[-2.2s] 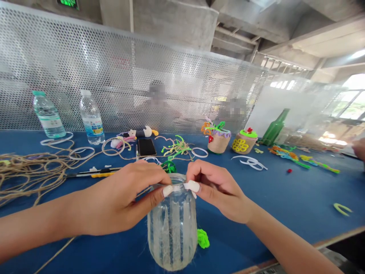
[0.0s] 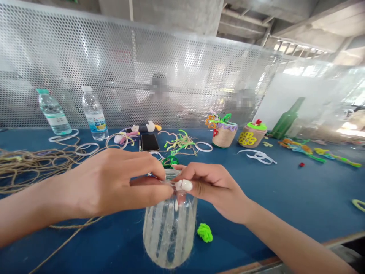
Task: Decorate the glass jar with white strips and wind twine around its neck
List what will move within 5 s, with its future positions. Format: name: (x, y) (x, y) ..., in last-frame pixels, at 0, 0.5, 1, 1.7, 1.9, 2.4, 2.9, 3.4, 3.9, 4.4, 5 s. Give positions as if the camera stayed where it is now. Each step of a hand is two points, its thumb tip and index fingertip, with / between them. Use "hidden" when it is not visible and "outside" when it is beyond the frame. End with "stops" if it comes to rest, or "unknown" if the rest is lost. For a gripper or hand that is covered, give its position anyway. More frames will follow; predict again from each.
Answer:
clear glass jar with tape stripes: (170, 221) (170, 219) (169, 218) (169, 230) (168, 231) (165, 223) (168, 220) (168, 220) (169, 221) (167, 224) (172, 230)
left hand: (163, 191)/(159, 186) (162, 176)/(157, 168) unknown
right hand: (179, 184)/(185, 196) (178, 179)/(184, 191) (179, 178)/(181, 188) (173, 192)/(194, 197) (178, 190)/(191, 207) (183, 186)/(179, 203) (186, 183)/(182, 202) (186, 185)/(181, 203) (185, 185)/(181, 203) (185, 189)/(181, 207) (187, 187)/(186, 208)

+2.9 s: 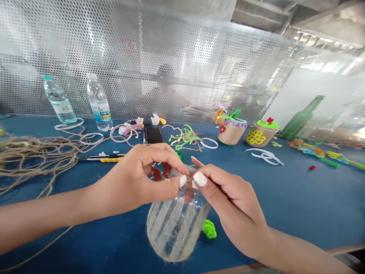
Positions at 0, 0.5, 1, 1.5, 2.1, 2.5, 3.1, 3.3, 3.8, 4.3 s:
clear glass jar with tape stripes: (177, 215) (176, 216) (177, 217) (176, 220) (182, 228) (180, 222) (178, 212) (178, 215) (175, 220) (170, 230)
left hand: (181, 179)/(189, 180) (184, 182)/(188, 182) (179, 185)/(190, 183) (175, 178)/(187, 185) (188, 176)/(193, 196) (185, 174)/(192, 191) (178, 180)/(190, 170) (179, 176)/(193, 172) (175, 176)/(183, 172) (178, 179)/(192, 184)
right hand: (196, 178)/(192, 198) (196, 180)/(190, 199) (195, 180)/(190, 199) (196, 184)/(190, 204) (199, 183)/(196, 205) (198, 180)/(196, 201) (197, 179)/(193, 194) (198, 180)/(192, 196) (196, 184)/(190, 202) (195, 192)/(185, 203)

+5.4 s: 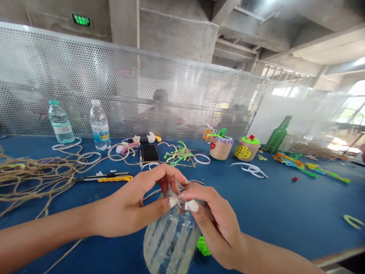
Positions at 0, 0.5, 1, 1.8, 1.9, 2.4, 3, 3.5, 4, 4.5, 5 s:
clear glass jar with tape stripes: (171, 235) (171, 231) (173, 230) (170, 235) (169, 236) (167, 236) (181, 217) (186, 203) (188, 207) (192, 208) (194, 207)
left hand: (176, 197)/(186, 188) (177, 197)/(185, 187) (177, 198)/(185, 188) (177, 197)/(183, 190) (176, 197)/(183, 190) (176, 201)/(183, 193) (174, 212)/(180, 177) (170, 196)/(176, 166) (167, 203)/(181, 171) (169, 207)/(181, 199) (168, 205)/(177, 202)
right hand: (193, 205)/(182, 197) (194, 204)/(181, 202) (194, 205)/(183, 206) (196, 210)/(181, 208) (197, 210)/(181, 209) (196, 215)/(180, 213) (196, 222)/(194, 237) (186, 216)/(185, 226) (180, 223)/(177, 232) (178, 223)/(174, 236) (180, 223)/(177, 231)

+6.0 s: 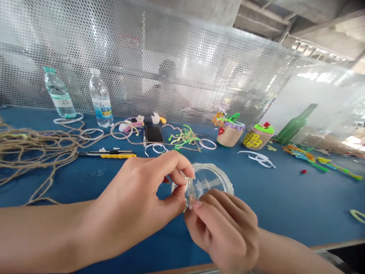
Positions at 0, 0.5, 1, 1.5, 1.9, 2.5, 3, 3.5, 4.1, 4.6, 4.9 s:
clear glass jar with tape stripes: (201, 188) (193, 180) (191, 180) (190, 179) (189, 180) (186, 179) (186, 178) (186, 178) (185, 179) (185, 181) (184, 182)
left hand: (176, 181)/(188, 179) (179, 172)/(184, 166) (174, 166)/(184, 158) (173, 175)/(178, 173) (176, 173)/(178, 175) (174, 167)/(182, 176) (181, 167)/(183, 174) (180, 170)/(180, 177) (176, 169)/(175, 174) (174, 172)/(166, 180) (171, 170)/(164, 181)
right hand: (193, 200)/(189, 207) (203, 181)/(197, 177) (200, 173)/(197, 171) (204, 175)/(189, 177) (205, 174)/(192, 179) (202, 174)/(187, 178) (200, 175)/(189, 180) (198, 178)/(188, 181) (200, 178)/(191, 170) (198, 182)/(190, 170) (196, 183)/(190, 175)

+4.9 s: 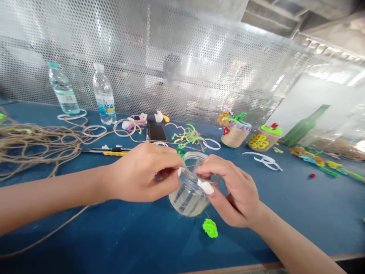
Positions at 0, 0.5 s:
white tape backing strip: (190, 177) (195, 144)
left hand: (177, 171)/(169, 183) (184, 122)/(179, 128)
right hand: (204, 186)/(198, 178) (204, 191)/(203, 183)

